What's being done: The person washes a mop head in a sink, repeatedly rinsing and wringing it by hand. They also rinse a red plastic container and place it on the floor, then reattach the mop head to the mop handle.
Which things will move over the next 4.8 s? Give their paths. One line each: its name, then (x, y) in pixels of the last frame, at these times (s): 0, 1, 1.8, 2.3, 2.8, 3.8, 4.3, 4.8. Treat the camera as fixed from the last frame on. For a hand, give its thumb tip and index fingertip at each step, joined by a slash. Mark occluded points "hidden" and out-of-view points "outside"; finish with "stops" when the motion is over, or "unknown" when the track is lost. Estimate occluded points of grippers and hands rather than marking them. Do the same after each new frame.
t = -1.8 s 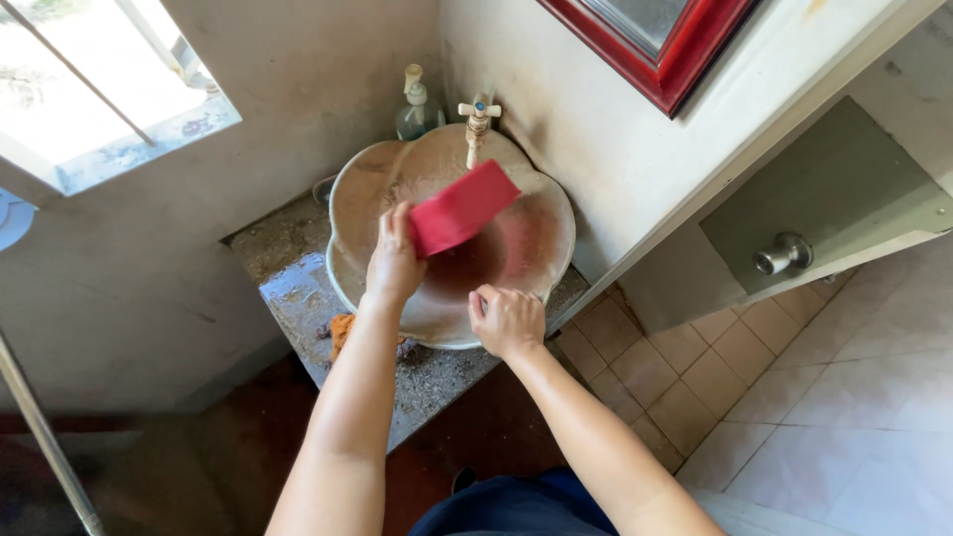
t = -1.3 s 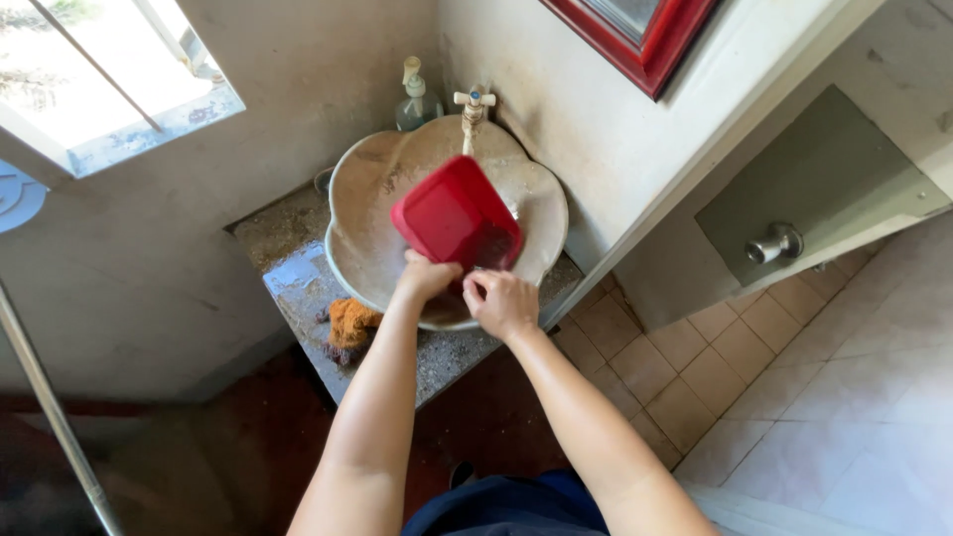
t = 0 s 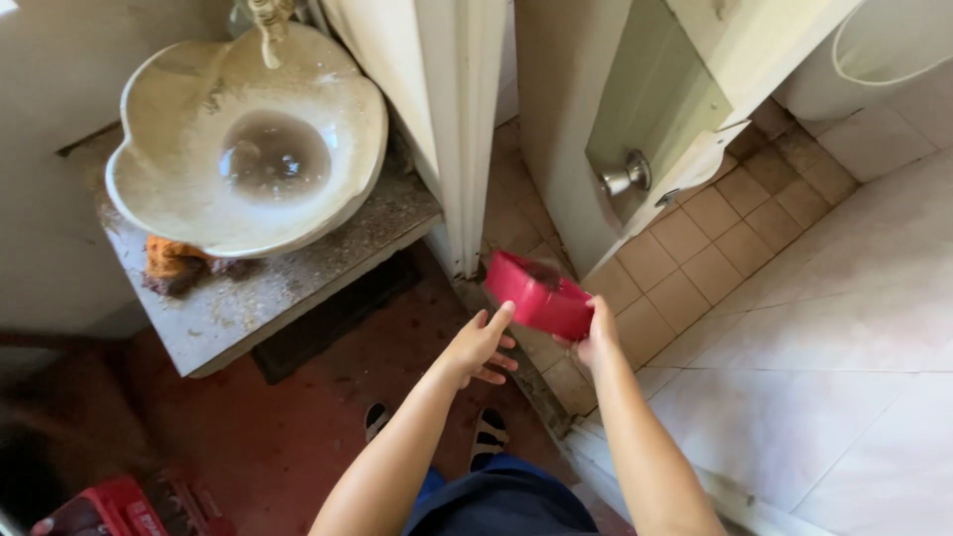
red plastic container: (539, 296) (601, 186) (411, 238) outside (143, 164) stops
orange and grey mop head: (176, 264) (176, 264) (176, 264) (176, 264) (176, 264) (283, 174) (293, 153) (265, 116)
left hand: (512, 303)/(484, 318) (520, 317)/(508, 317) (368, 277)/(312, 243) (28, 253)/outside (167, 222)/(158, 235) (316, 197)/(294, 172) (360, 179)/(343, 151) (339, 132)/(317, 100)
right hand: (584, 297)/(583, 293) (638, 221)/(607, 231) (501, 243)/(481, 219) (152, 246)/(138, 211) (179, 235)/(163, 220) (238, 98)/(212, 52) (243, 29)/(250, 11) (233, 20)/(239, 28)

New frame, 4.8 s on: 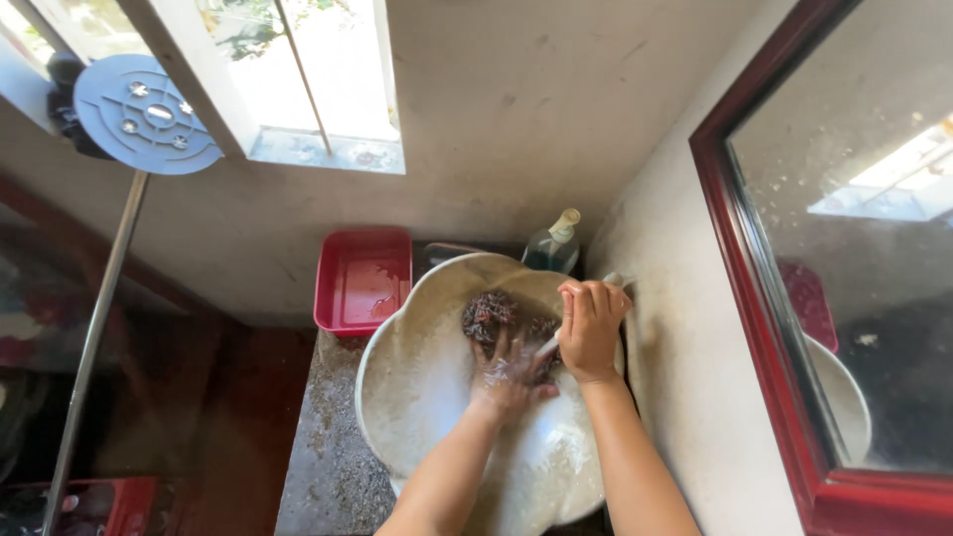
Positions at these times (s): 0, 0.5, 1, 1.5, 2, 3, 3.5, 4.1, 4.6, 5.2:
orange and grey mop head: (503, 328) (502, 385) (528, 435) (515, 352) (519, 335) (528, 414) (503, 350) (511, 356) (511, 453) (517, 379)
white cross-shaped faucet handle: (599, 293) (620, 319) stops
left hand: (556, 389)/(555, 339) (522, 443)/(549, 415) (531, 422)/(544, 392) (524, 424)/(518, 391) (518, 394)/(518, 358) (502, 401)/(492, 374) (499, 423)/(495, 376) (478, 397)/(489, 377) (479, 473)/(499, 437) (528, 421)/(523, 384)
right hand: (561, 289)/(558, 292) (578, 348)/(591, 309) (551, 445)/(544, 397) (515, 450)/(530, 402) (522, 413)/(533, 379) (546, 396)/(559, 367) (494, 432)/(513, 389) (513, 435)/(523, 390) (549, 487)/(534, 438) (515, 448)/(536, 382)

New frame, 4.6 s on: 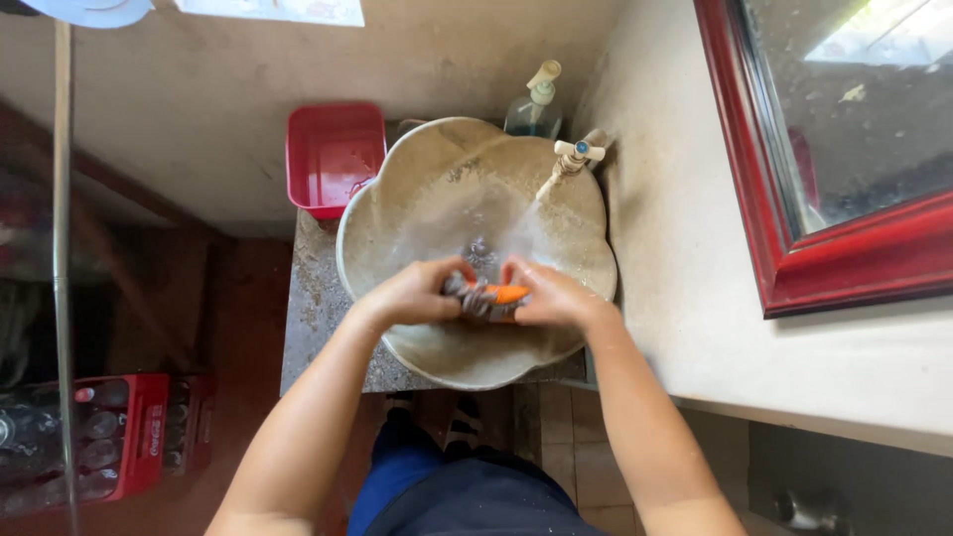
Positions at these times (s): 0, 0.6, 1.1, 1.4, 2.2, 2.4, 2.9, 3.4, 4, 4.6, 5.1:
orange and grey mop head: (485, 296) (491, 240) (500, 214) (506, 231) (488, 262) (484, 247) (500, 214) (513, 240) (495, 239) (519, 255) (540, 236)
left hand: (454, 312)/(473, 282) (503, 272)/(497, 241) (492, 234)/(509, 207) (508, 268)/(511, 239) (464, 275)/(466, 248) (482, 290)/(485, 246) (494, 245)/(502, 225) (524, 273)/(519, 270) (531, 257)/(523, 230) (520, 238)/(490, 195) (565, 266)/(538, 235)
right hand: (524, 321)/(507, 283) (495, 305)/(512, 243) (503, 282)/(515, 247) (501, 319)/(509, 274) (503, 212)/(506, 214) (518, 224)/(507, 210) (514, 293)/(519, 257) (539, 252)/(525, 235) (571, 158)/(579, 125) (569, 155)/(573, 148) (569, 208)/(532, 211)

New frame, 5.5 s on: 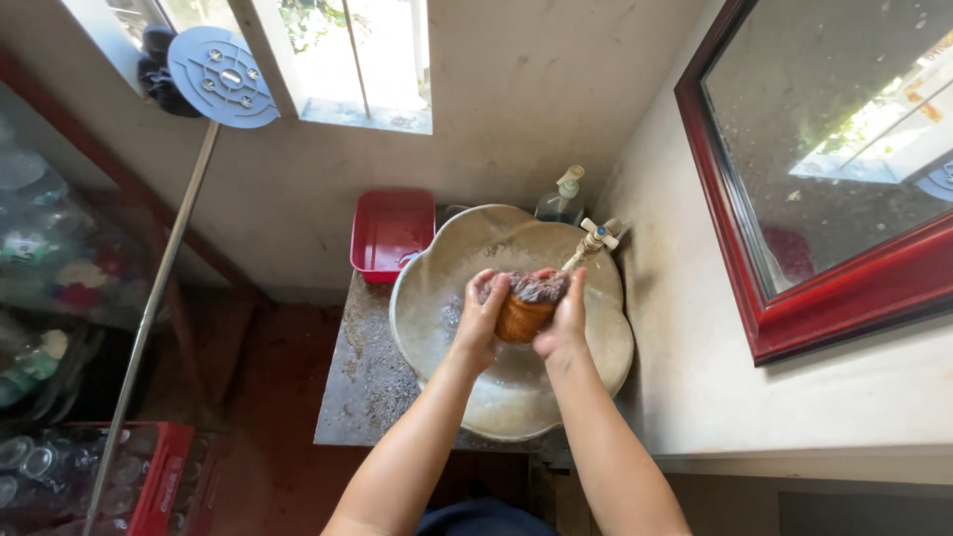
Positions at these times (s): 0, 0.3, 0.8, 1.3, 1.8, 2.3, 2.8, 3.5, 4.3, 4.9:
orange and grey mop head: (527, 304) (513, 302) (508, 326) (508, 331) (425, 237) (350, 275) (424, 284) (359, 224) (297, 334) (290, 329)
metal mop handle with round plate: (226, 77) (226, 77) (226, 77) (226, 77) (226, 77) (226, 77) (316, 148) (344, 309) (268, 381) (215, 390)
left hand: (504, 272)/(495, 270) (529, 279)/(510, 266) (547, 265)/(541, 283) (520, 288)/(537, 295) (378, 188)/(349, 159) (227, 215)/(165, 185) (269, 280)/(264, 261) (318, 391)/(316, 357) (249, 439)/(259, 391) (188, 453)/(203, 411)
right hand: (583, 260)/(538, 265) (539, 269)/(512, 274) (484, 331)/(493, 313) (487, 346)/(506, 329) (415, 251)/(445, 224) (363, 258)/(374, 235) (444, 284)/(448, 258) (386, 228)/(379, 217) (299, 303)/(290, 311) (292, 307)/(297, 309)

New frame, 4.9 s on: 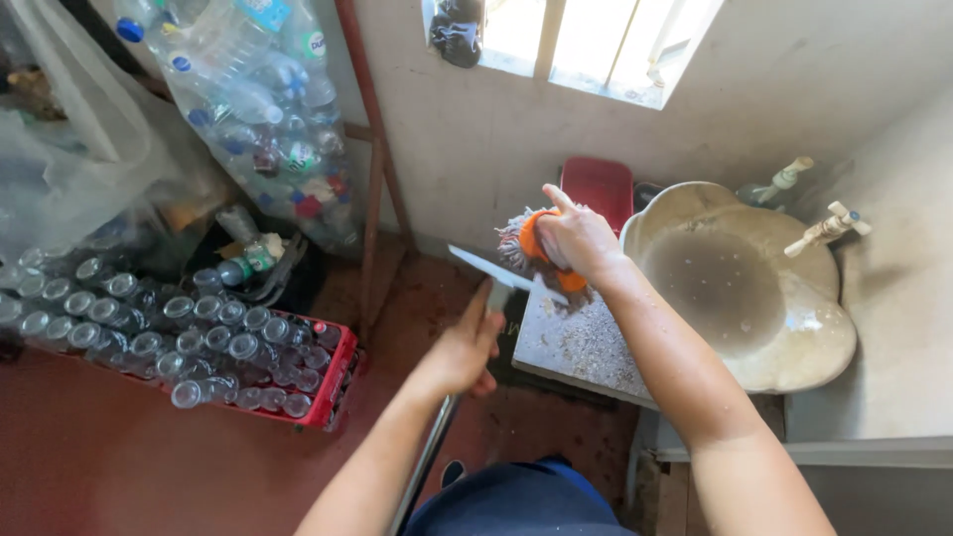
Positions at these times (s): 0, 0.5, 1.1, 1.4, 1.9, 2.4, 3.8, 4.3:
orange and grey mop head: (538, 249) (475, 250) (461, 276) (452, 280) (461, 232) (455, 242) (448, 271) (430, 244)
metal mop handle with round plate: (506, 277) (505, 324) (513, 322) (513, 315) (502, 296) (494, 291) (501, 318) (479, 295)
left hand: (495, 320)/(487, 292) (478, 366)/(505, 315) (505, 348)/(512, 312) (506, 342)/(513, 305) (491, 328)/(493, 287) (495, 318)/(460, 260) (521, 347)/(466, 269) (489, 315)/(438, 266)
right hand: (547, 229)/(548, 232) (510, 249)/(494, 245) (496, 282)/(481, 276) (492, 283)/(468, 267) (477, 226)/(466, 222) (489, 256)/(478, 266) (470, 254)/(470, 242) (485, 254)/(466, 254)

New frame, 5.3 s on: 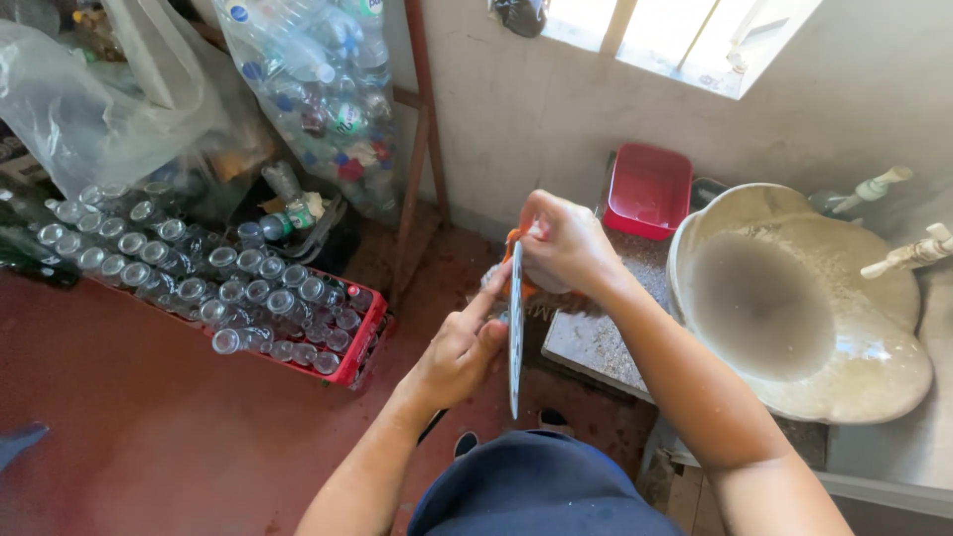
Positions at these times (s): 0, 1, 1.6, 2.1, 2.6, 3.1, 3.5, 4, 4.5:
orange and grey mop head: (521, 265) (470, 220) (479, 223) (479, 187) (494, 218) (487, 222) (496, 229) (494, 238) (498, 268)
metal mop handle with round plate: (515, 325) (523, 293) (506, 264) (482, 229) (488, 269) (483, 273) (491, 277) (489, 285) (487, 307)
left hand: (505, 324)/(510, 268) (527, 311)/(486, 239) (510, 278)/(482, 236) (498, 233)/(464, 209) (472, 230)/(475, 203) (468, 226)/(473, 217) (474, 237)/(476, 225) (475, 258)/(462, 251) (479, 281)/(463, 256)
right hand: (522, 244)/(526, 230) (517, 229)/(506, 228) (559, 250)/(564, 260) (539, 273)/(550, 269) (521, 289)/(538, 246) (513, 314)/(521, 276) (559, 265)/(564, 266) (538, 295)/(524, 288) (517, 372)/(514, 345)

